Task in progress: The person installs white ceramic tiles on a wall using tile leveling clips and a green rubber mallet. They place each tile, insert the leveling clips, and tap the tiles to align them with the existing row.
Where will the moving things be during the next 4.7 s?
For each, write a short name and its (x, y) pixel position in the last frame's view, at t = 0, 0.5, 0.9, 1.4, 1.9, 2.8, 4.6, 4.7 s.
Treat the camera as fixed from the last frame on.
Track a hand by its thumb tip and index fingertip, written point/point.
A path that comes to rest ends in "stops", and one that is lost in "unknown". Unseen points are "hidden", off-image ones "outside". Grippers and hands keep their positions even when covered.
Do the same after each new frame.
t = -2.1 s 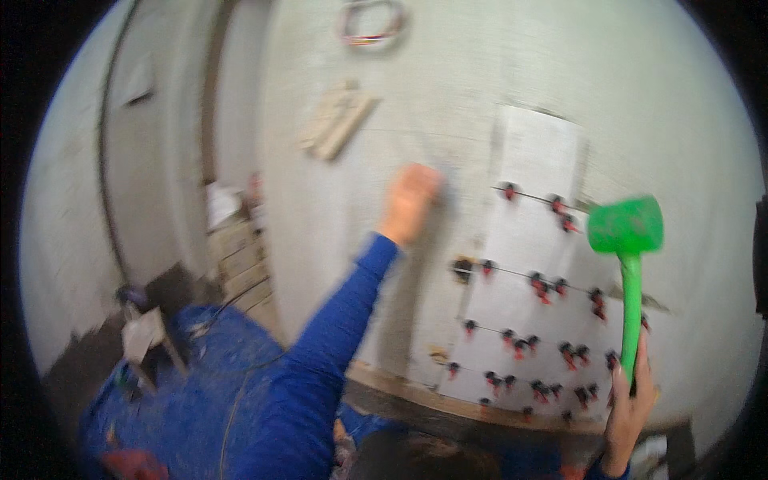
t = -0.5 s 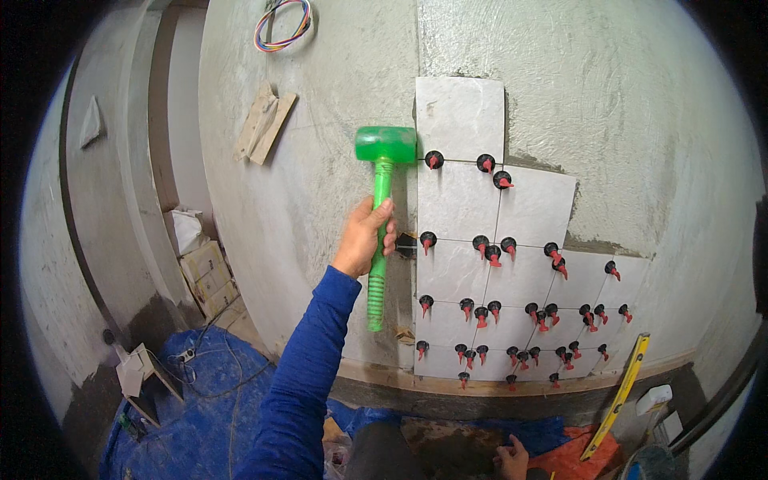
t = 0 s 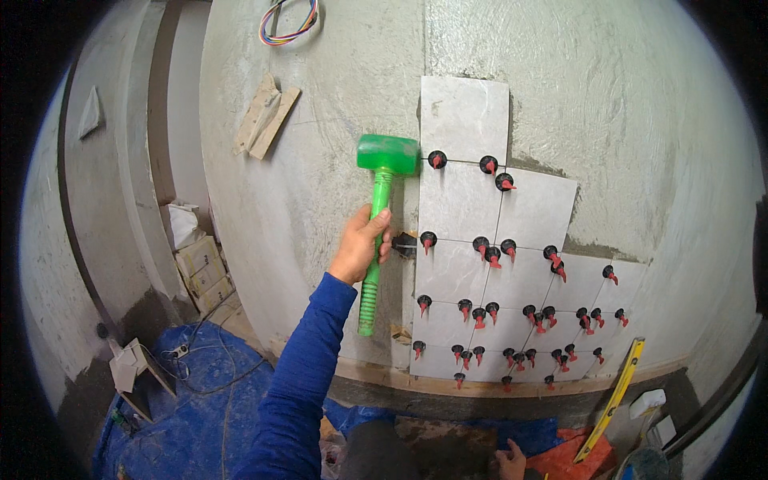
green rubber mallet: (382, 192) (365, 200) (296, 315) (321, 458) (326, 455) (326, 455) (341, 475) (343, 476)
left hand: (386, 210)/(389, 217) (376, 220)/(378, 226) (306, 333)/(303, 339) (325, 470)/(322, 479) (312, 394)/(310, 396) (425, 197)/(418, 197) outside/(322, 477) outside
right hand: (496, 452)/(507, 438) (499, 449)/(509, 436) (507, 454)/(512, 442) (504, 453)/(509, 440) (517, 418)/(526, 404) (522, 433)/(529, 421) (504, 432)/(506, 422) (501, 429)/(503, 419)

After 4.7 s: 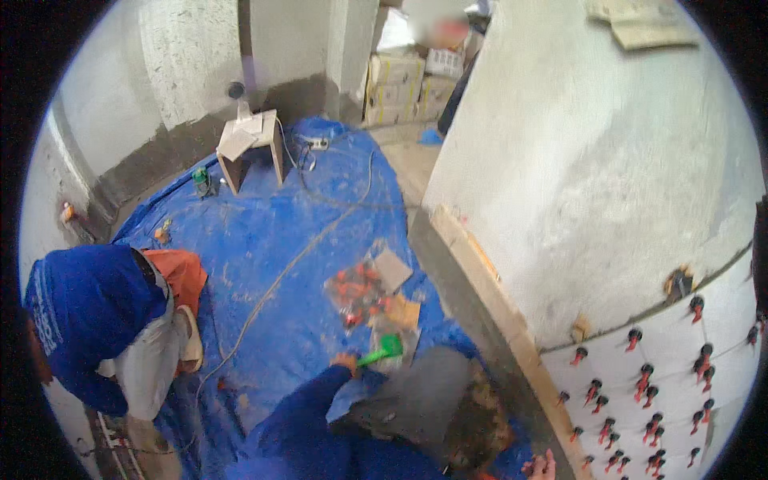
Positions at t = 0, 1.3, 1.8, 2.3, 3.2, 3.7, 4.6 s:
green rubber mallet: (377, 355) (726, 203) (728, 203) (723, 205) (706, 209) (484, 231) hidden
left hand: (361, 367)/(359, 353) (687, 243)/(685, 199) (687, 243)/(686, 199) (682, 245)/(683, 203) (666, 248)/(669, 208) (472, 276)/(470, 261) (389, 304)/(384, 298)
right hand: (539, 458)/(546, 450) (520, 456)/(527, 450) (529, 471)/(534, 465) (523, 468)/(531, 463) (524, 470)/(533, 465) (537, 473)/(544, 467) unknown

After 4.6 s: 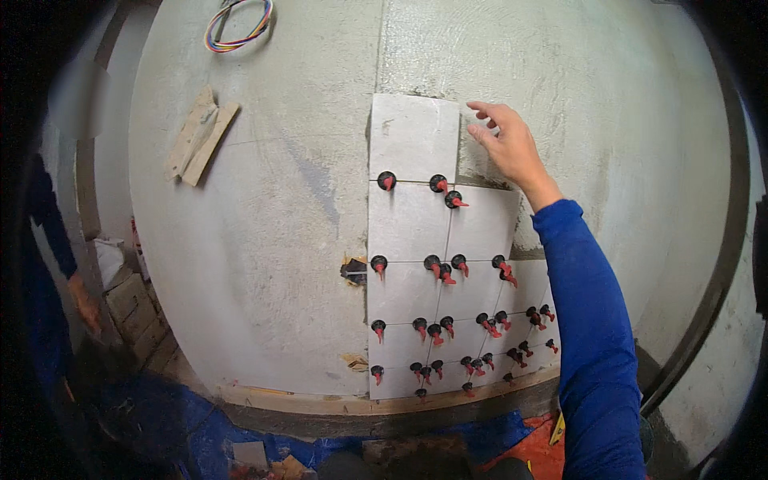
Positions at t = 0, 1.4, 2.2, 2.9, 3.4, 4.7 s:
left hand: (280, 478)/(274, 478) (301, 269)/(297, 255) (385, 200)/(375, 172) (365, 167)/(365, 143) (374, 119)/(369, 100) (396, 196)/(385, 174)
right hand: (472, 129)/(472, 108) (458, 128)/(459, 104) (442, 135)/(460, 102) (440, 137)/(460, 107) (441, 136)/(460, 105) (417, 154)/(430, 123)

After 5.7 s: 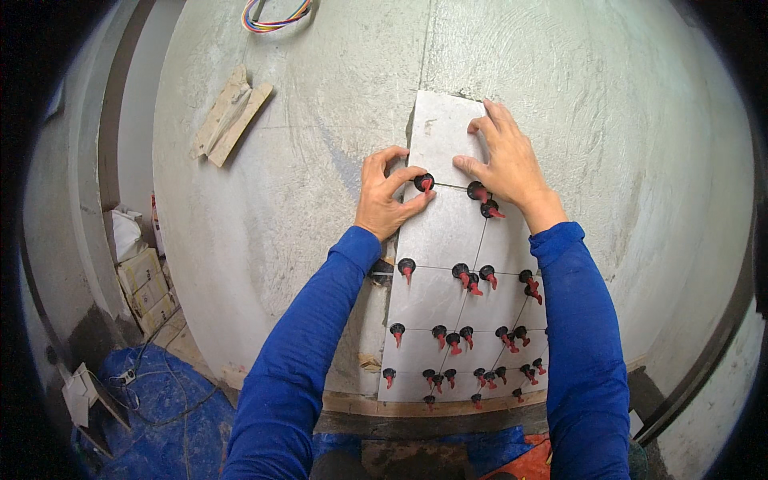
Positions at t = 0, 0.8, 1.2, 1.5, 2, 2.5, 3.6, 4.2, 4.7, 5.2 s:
right hand: (462, 158)/(475, 126) (445, 176)/(439, 145) (446, 171)/(445, 139) (448, 178)/(442, 143) (434, 197)/(435, 188) (429, 198)/(434, 186) (433, 193)/(433, 189) (434, 194)/(432, 190) (431, 195)/(432, 190) (466, 148)/(471, 126)

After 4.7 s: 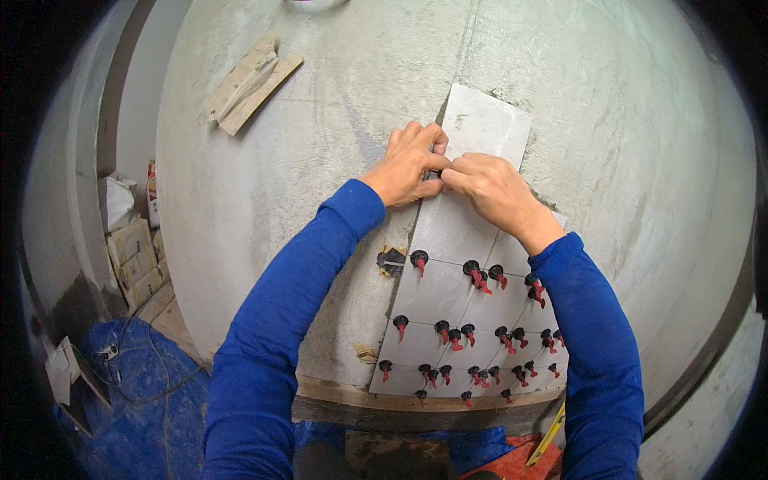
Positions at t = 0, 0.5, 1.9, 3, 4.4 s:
black and red tile leveling clip: (440, 175) (447, 176) (445, 175) (442, 175) (455, 181)
left hand: (435, 186)/(442, 173) (437, 186)/(451, 172) (438, 188)/(447, 169) (436, 184)/(448, 170) (444, 188)/(459, 174)
right hand: (454, 189)/(455, 184) (493, 147)/(501, 126) (510, 145)/(528, 111) (454, 195)/(452, 187) (456, 183)/(464, 194)

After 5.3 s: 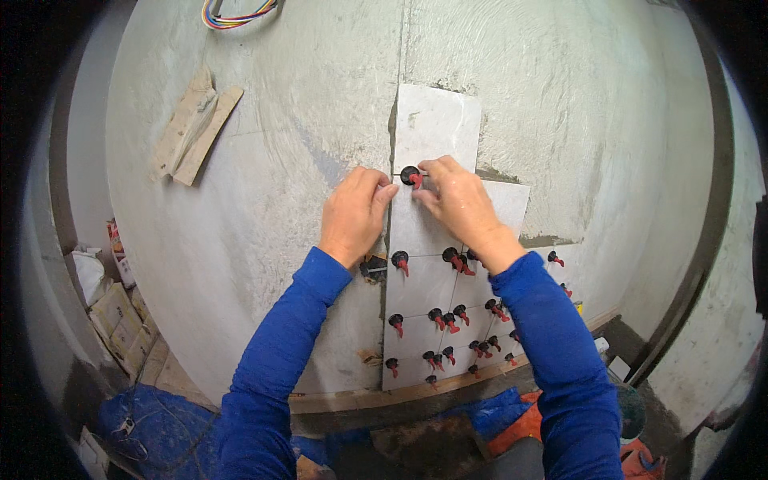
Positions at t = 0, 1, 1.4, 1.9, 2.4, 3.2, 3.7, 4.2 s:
black and red tile leveling clip: (461, 178) (461, 178) (461, 178) (461, 178) (461, 178) (439, 176) (453, 177) (458, 177)
left hand: (396, 188)/(387, 184) (416, 179)/(397, 193) (413, 174)/(394, 190) (378, 167)/(365, 170) (368, 161)/(358, 148) (433, 188)/(428, 169) (447, 187)/(441, 174) (460, 185)/(456, 168)
right hand: (422, 188)/(425, 173) (411, 178)/(414, 178) (407, 174)/(410, 176) (433, 211)/(438, 197) (478, 197)/(481, 173) (444, 184)/(448, 180) (452, 187)/(460, 175) (456, 186)/(459, 173)

